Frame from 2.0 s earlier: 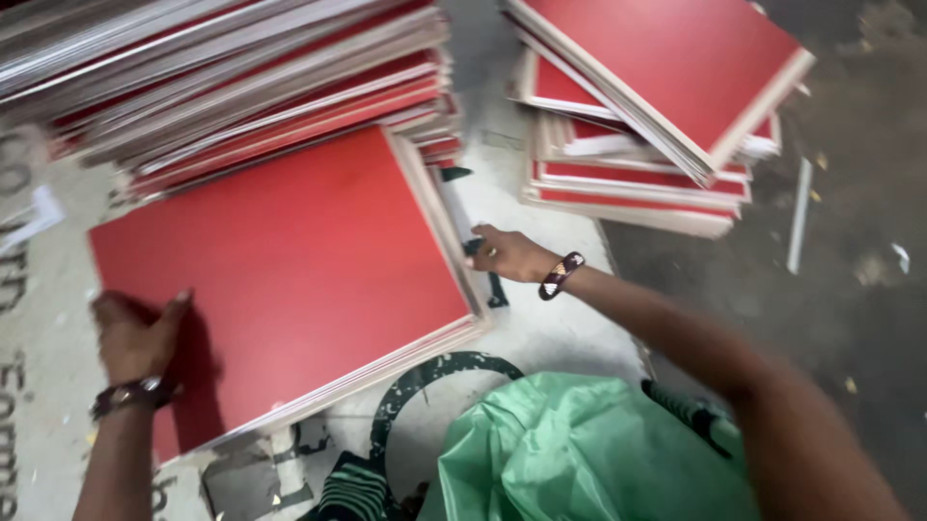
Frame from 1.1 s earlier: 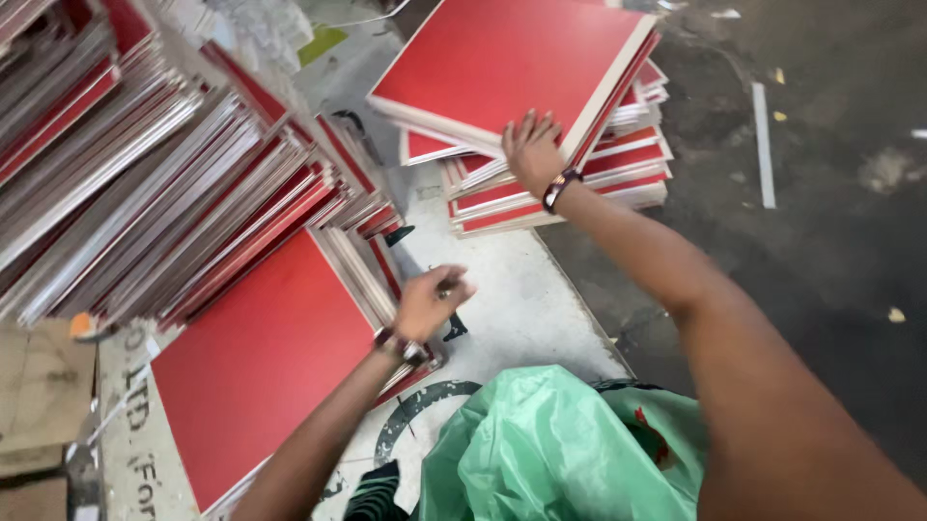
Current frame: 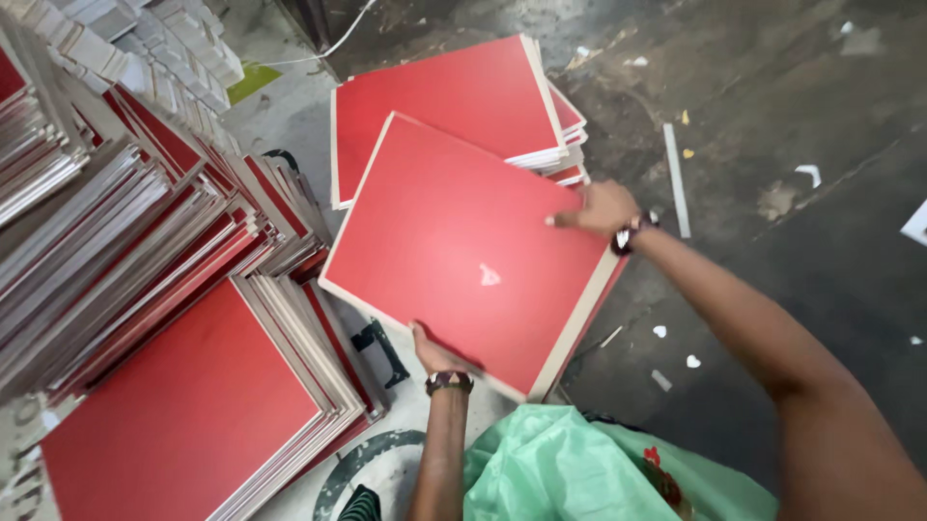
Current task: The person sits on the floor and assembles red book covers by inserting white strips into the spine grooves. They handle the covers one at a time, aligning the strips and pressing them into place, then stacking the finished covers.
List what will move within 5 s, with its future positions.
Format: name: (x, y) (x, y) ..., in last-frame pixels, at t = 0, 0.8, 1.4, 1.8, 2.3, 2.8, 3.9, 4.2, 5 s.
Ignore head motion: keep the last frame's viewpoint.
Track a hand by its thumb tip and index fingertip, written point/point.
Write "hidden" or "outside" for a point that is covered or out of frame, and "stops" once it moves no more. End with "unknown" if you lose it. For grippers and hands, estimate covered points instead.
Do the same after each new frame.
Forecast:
bundle of red book covers: (475, 253) (494, 283) (501, 291) (513, 272) (515, 279) (500, 288) (504, 284) (504, 284) (509, 278)
red book cover board: hidden hidden hidden (492, 345) (485, 399) (486, 357) (491, 376) (491, 376) (479, 375)
left hand: (412, 316)/(438, 316) (461, 280)/(416, 269) (481, 280)/(417, 267) (465, 320)/(461, 306) (446, 331)/(443, 347) (461, 303)/(453, 298) (480, 318)/(464, 260) (479, 319)/(465, 262) (493, 349)/(458, 360)
right hand: (544, 223)/(573, 212) (586, 304)/(608, 265) (553, 286)/(558, 286) (568, 245)/(562, 233) (564, 271)/(548, 249) (552, 281)/(535, 267) (558, 283)/(535, 264) (558, 283)/(534, 264) (566, 272)/(547, 254)

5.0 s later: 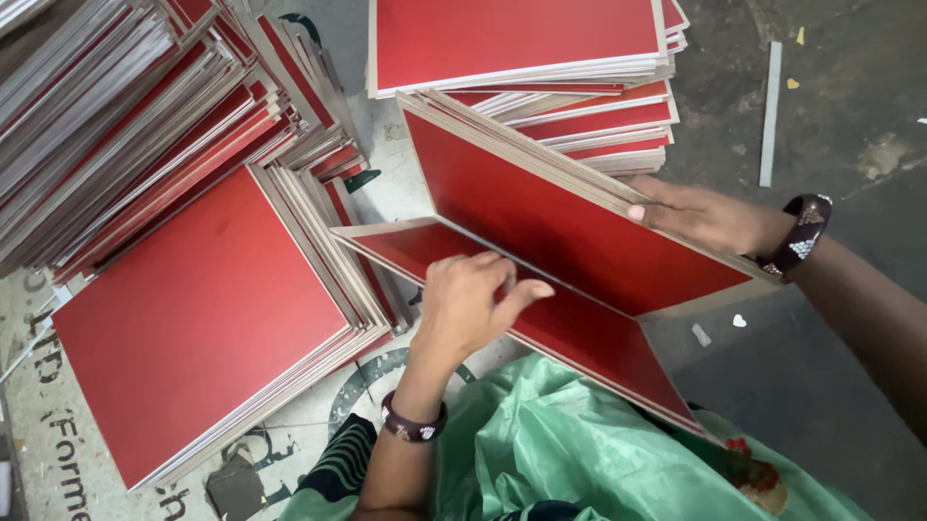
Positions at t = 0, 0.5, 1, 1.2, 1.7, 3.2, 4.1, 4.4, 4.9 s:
red book cover board: (529, 316) (537, 298) (537, 298) (537, 298) (537, 298) hidden hidden hidden hidden
left hand: (546, 289)/(502, 294) (546, 260)/(548, 182) (541, 246)/(544, 188) (535, 239)/(532, 198) (535, 229)/(541, 182) (520, 376)/(513, 305) (521, 400)/(520, 362) (378, 116)/(358, 74) (371, 125)/(373, 114)
right hand: (639, 212)/(612, 186) (632, 214)/(602, 193) (629, 217)/(600, 195) (627, 215)/(600, 194) (620, 220)/(598, 193) (625, 198)/(600, 188) (614, 210)/(595, 204) (611, 228)/(590, 212) (606, 232)/(583, 213)

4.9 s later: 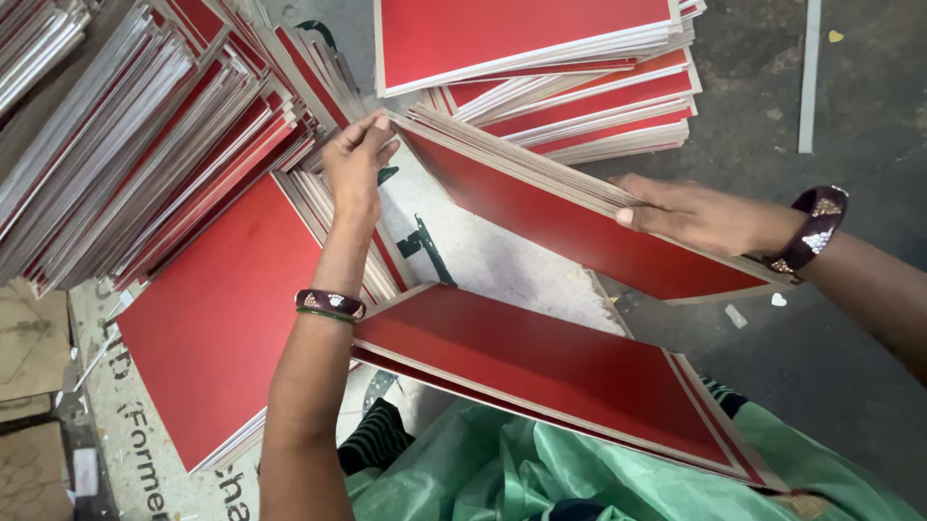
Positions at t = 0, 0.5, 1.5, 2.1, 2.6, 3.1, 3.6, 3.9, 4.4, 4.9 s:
bundle of red book covers: (579, 210) (582, 204) (579, 189) (579, 194) (576, 205) (599, 183) (584, 203) (587, 198) stops
left hand: (383, 124)/(385, 112) (381, 127)/(382, 125) (400, 168)/(413, 151) (349, 287)/(357, 271) (359, 322)/(362, 326) (341, 341)/(344, 356) (390, 328)/(377, 286) (497, 230)/(504, 174) (454, 335)/(467, 325) (411, 159)/(417, 134)
right hand: (619, 213)/(599, 196) (628, 208)/(606, 192) (628, 207)/(608, 173) (633, 184)/(623, 157) (635, 187)/(639, 170) (664, 166)/(672, 133) (632, 233)/(658, 190) (616, 212)/(647, 206) (625, 181)/(632, 186) (624, 174)/(617, 180)

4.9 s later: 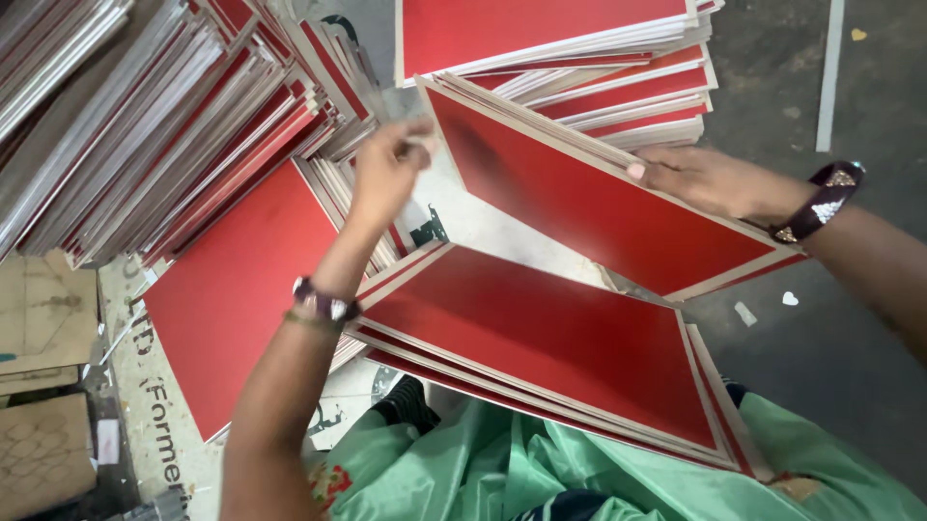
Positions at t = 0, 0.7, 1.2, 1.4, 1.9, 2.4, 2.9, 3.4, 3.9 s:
bundle of red book covers: (601, 191) (600, 199) (605, 186) (604, 183) (606, 182) (601, 196) (603, 187) (618, 155) (608, 160)
left hand: (426, 148)/(432, 124) (408, 91)/(407, 94) (392, 128)/(403, 143) (463, 250)/(447, 229) (488, 313)/(477, 300) (427, 107)/(424, 85) (440, 73)/(444, 76) (423, 116)/(435, 126) (427, 285)/(438, 280)
right hand: (635, 165)/(629, 173) (628, 180)/(634, 197) (643, 167)/(635, 179) (651, 150)/(645, 152) (647, 142)/(647, 161) (639, 162)/(631, 160) (658, 168)/(637, 154) (690, 141)/(675, 130) (702, 123)/(697, 122)

